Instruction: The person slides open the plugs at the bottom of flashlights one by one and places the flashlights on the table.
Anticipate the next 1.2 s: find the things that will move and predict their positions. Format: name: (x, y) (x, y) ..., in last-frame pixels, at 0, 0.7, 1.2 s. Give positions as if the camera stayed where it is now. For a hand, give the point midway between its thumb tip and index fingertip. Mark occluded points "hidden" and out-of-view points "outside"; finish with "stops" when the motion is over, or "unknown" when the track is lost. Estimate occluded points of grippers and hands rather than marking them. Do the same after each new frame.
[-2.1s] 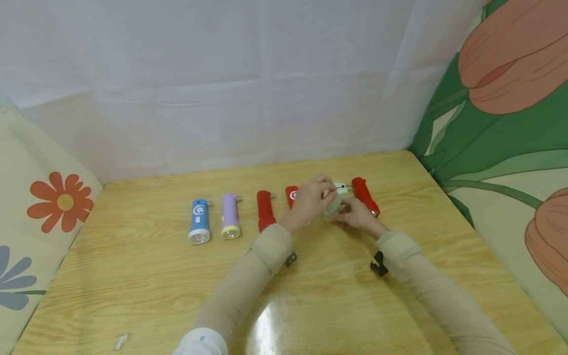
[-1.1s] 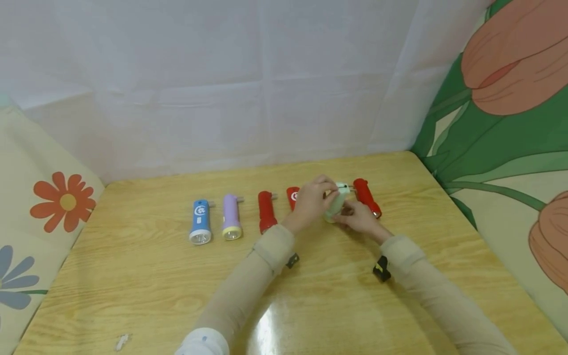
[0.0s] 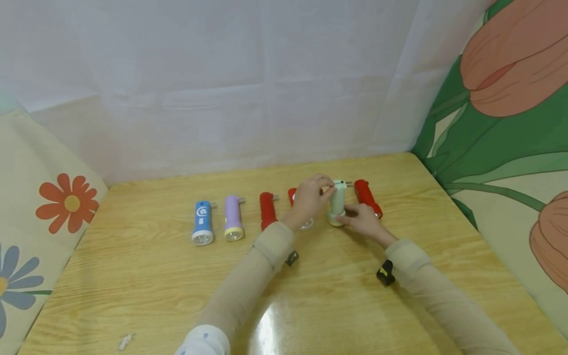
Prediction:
left hand: (339, 188) (333, 184) (325, 187)

